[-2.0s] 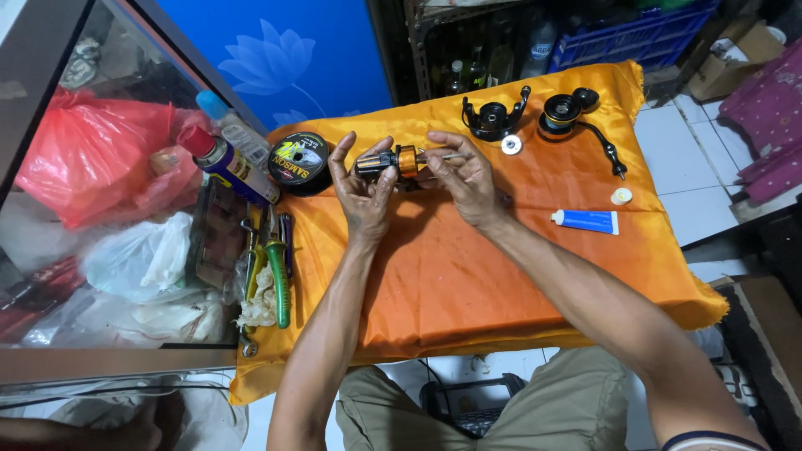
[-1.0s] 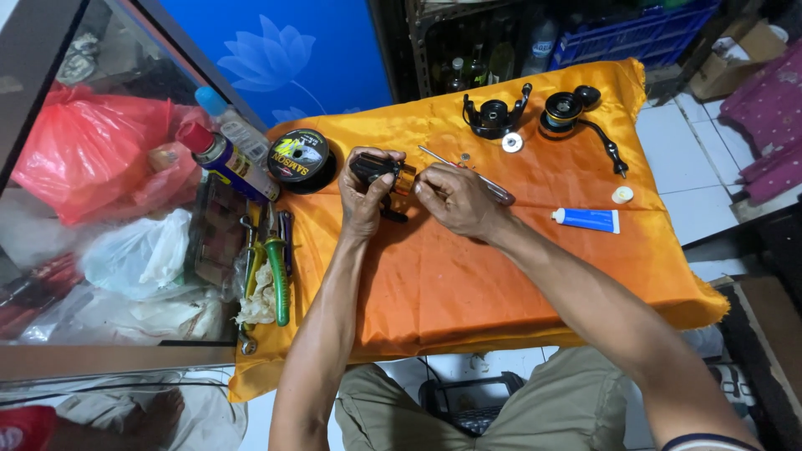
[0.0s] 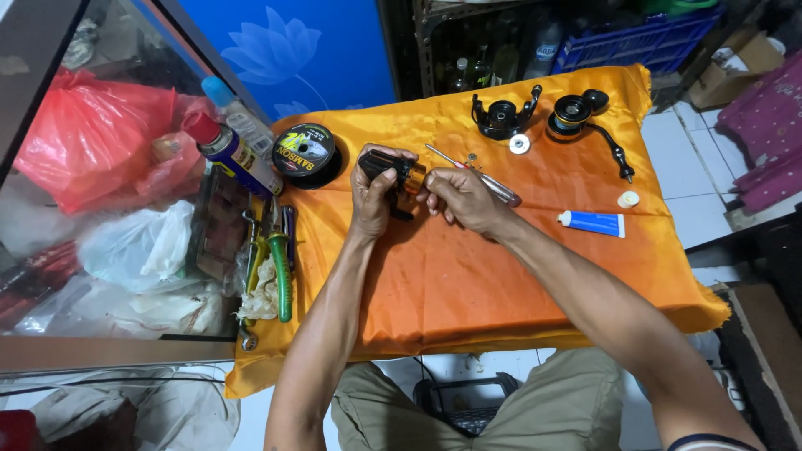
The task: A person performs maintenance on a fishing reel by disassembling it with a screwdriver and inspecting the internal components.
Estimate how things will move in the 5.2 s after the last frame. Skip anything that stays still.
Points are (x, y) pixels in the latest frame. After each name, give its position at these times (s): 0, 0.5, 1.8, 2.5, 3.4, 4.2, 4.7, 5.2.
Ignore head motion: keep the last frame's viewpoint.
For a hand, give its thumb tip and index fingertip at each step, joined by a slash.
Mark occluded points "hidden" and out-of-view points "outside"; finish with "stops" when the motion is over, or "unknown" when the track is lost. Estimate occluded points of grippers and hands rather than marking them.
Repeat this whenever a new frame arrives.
right hand: (426, 181)/(427, 202) (427, 181)/(427, 183) (426, 180)/(430, 197) (426, 180)/(427, 179) (427, 183)/(427, 187) (430, 178)/(426, 192) (428, 183)/(426, 182) (423, 184)/(429, 189)

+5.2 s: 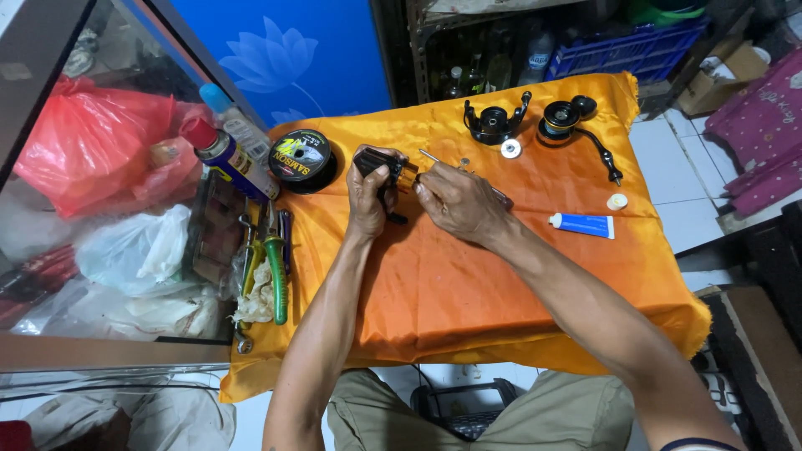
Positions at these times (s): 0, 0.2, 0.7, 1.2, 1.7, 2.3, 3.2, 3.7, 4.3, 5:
left hand: (384, 165)/(392, 153) (387, 166)/(396, 153) (387, 166)/(395, 155) (377, 154)/(380, 167) (389, 160)/(395, 154) (386, 161)/(392, 155) (387, 158)/(394, 150) (386, 160)/(392, 154) stops
right hand: (418, 188)/(424, 193) (425, 186)/(424, 204) (420, 185)/(428, 198) (417, 181)/(416, 174) (424, 181)/(425, 191) (421, 184)/(423, 181) (422, 176)/(429, 201) (419, 182)/(421, 178) (420, 177)/(420, 184) (417, 189)/(414, 205)

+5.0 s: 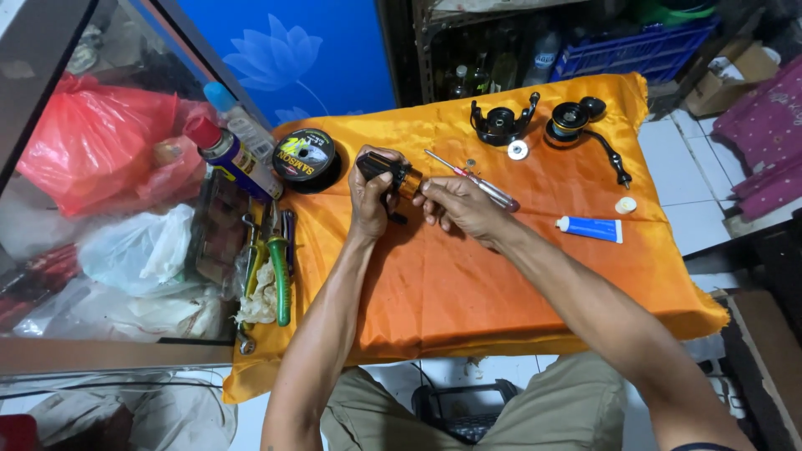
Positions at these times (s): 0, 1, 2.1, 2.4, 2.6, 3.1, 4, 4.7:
right hand: (423, 190)/(420, 206) (423, 189)/(428, 183) (425, 185)/(431, 185) (424, 186)/(428, 180) (427, 182)/(430, 182) (426, 188)/(429, 183) (430, 184)/(430, 185) (424, 188)/(433, 178)

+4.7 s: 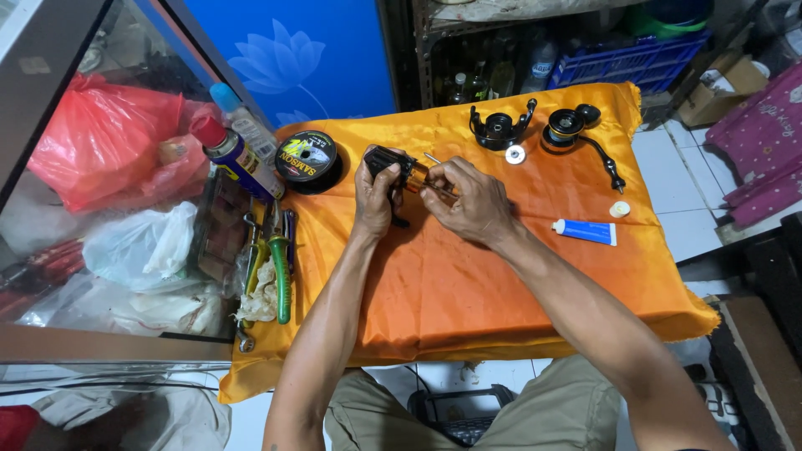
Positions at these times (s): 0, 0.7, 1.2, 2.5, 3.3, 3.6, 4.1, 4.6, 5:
right hand: (424, 189)/(432, 180) (428, 184)/(430, 182) (431, 179)/(433, 188) (430, 180)/(441, 200) (427, 185)/(431, 185) (426, 183)/(432, 184) (430, 181)/(435, 193) (425, 183)/(423, 172) (432, 174)/(430, 182)

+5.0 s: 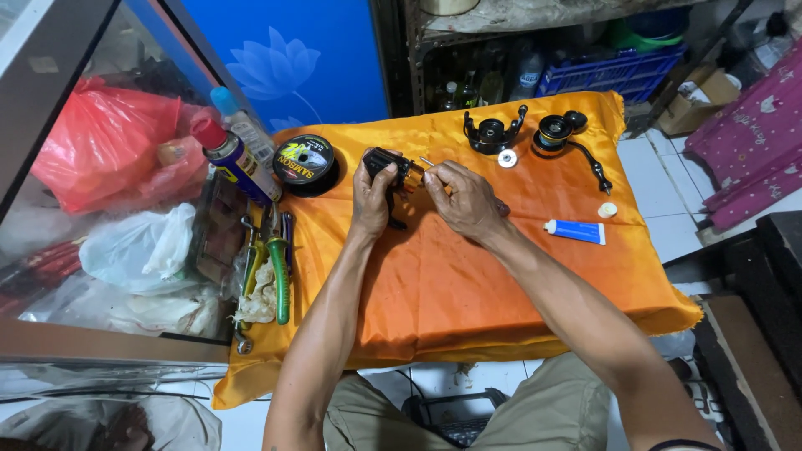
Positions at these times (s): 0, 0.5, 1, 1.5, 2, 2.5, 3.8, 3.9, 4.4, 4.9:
black and orange fishing reel body: (396, 169) (396, 167) (398, 168) (396, 168) (396, 169) (397, 169) (396, 168) (392, 173) (397, 179) (418, 179)
left hand: (392, 163)/(396, 157) (390, 163)/(396, 156) (391, 162)/(396, 155) (379, 159)/(394, 159) (367, 158)/(392, 158) (367, 159)/(392, 151) (378, 158)/(392, 150) (377, 160)/(386, 150) (371, 164)/(397, 159) (402, 168)/(420, 147)
right hand: (429, 176)/(426, 184) (424, 183)/(423, 185) (422, 187)/(431, 187) (424, 184)/(428, 186) (425, 182)/(433, 194) (427, 181)/(432, 194) (425, 185)/(427, 193) (419, 200)/(416, 196) (407, 198)/(408, 149) (411, 201)/(407, 154)

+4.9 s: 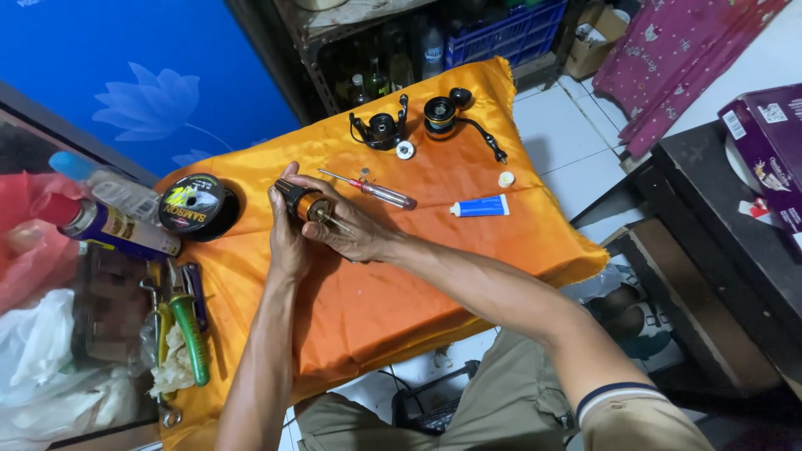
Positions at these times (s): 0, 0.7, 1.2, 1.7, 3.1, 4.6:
black and orange fishing reel body: (303, 202) (334, 174) (331, 177) (329, 178) (339, 167) (344, 176)
black reel crank handle with knob: (480, 128) (480, 128) (471, 137) (492, 101) (304, 188) (298, 187)
left hand: (282, 196)/(299, 168) (471, 164)/(482, 140) (470, 138)/(476, 137) (491, 103)/(504, 97) (310, 190)/(306, 177) (324, 239)/(294, 205)
right hand: (299, 228)/(286, 179) (328, 161)/(320, 168) (452, 174)/(439, 165) (336, 178)/(329, 155) (363, 145)/(324, 144) (329, 187)/(333, 137)

